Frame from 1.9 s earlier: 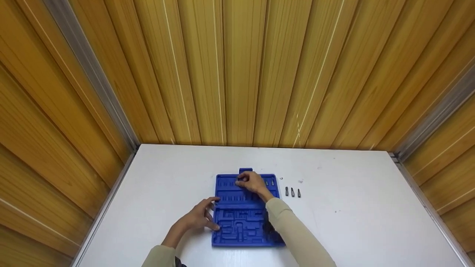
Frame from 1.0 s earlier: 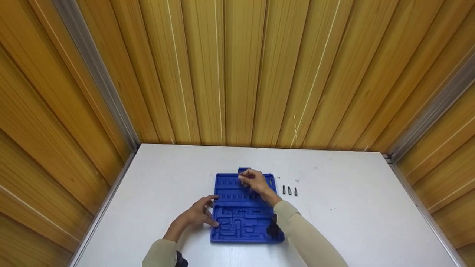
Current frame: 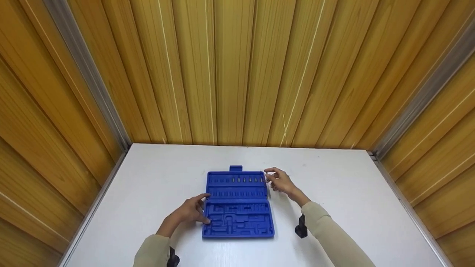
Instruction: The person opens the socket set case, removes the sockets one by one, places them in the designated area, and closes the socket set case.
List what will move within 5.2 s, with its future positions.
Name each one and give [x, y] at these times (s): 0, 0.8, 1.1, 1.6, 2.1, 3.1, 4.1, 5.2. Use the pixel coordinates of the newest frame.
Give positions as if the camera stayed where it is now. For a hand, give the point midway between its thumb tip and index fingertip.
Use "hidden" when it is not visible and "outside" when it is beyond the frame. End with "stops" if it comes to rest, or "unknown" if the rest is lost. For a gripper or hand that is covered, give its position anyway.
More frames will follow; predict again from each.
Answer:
small metal bit socket: [266, 174] [285, 178] [286, 183] [286, 187] stops
right hand: [270, 176] [287, 181] [289, 186] [290, 191] [289, 189] [293, 190] [252, 178] [237, 179]

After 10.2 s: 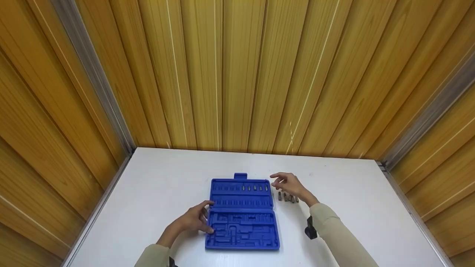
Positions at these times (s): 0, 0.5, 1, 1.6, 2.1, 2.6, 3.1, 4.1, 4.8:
small metal bit socket: [243, 188] [243, 188] [244, 187] [244, 186] [243, 186] [247, 183] [256, 182] [284, 187] [302, 194]
right hand: [277, 184] [255, 184] [249, 188] [247, 188] [246, 191] [249, 188] [260, 186] [286, 191] [304, 196]

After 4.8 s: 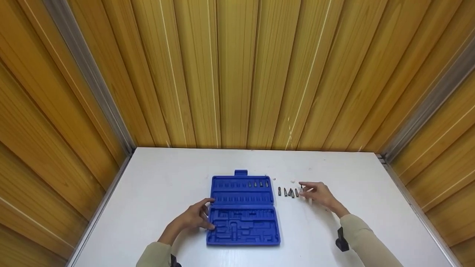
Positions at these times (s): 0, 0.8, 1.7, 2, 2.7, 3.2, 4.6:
right hand: [303, 191] [304, 195] [279, 186] [269, 182] [254, 184] [253, 185] [257, 189]

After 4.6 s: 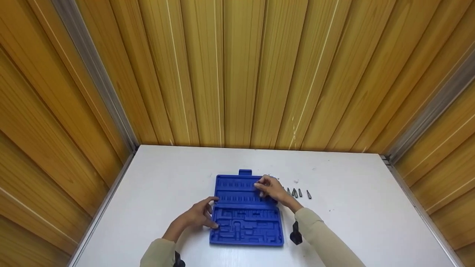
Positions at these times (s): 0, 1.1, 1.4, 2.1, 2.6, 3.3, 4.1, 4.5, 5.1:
small metal bit socket: [259, 182] [290, 181] [298, 183] [311, 187] [312, 193] stops
right hand: [261, 188] [292, 183] [300, 185] [313, 190] [316, 196] [318, 195] [281, 186] [269, 183] [263, 185]

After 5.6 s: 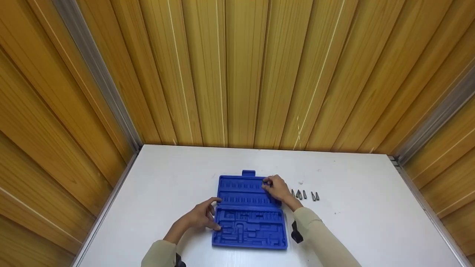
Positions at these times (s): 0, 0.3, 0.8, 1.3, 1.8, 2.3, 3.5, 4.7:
small metal bit socket: [263, 184] [264, 184] [264, 184] [266, 182] [283, 178] [305, 176] [322, 195] [322, 196]
right hand: [267, 187] [267, 186] [267, 188] [270, 185] [285, 179] [308, 178] [324, 197] [325, 196]

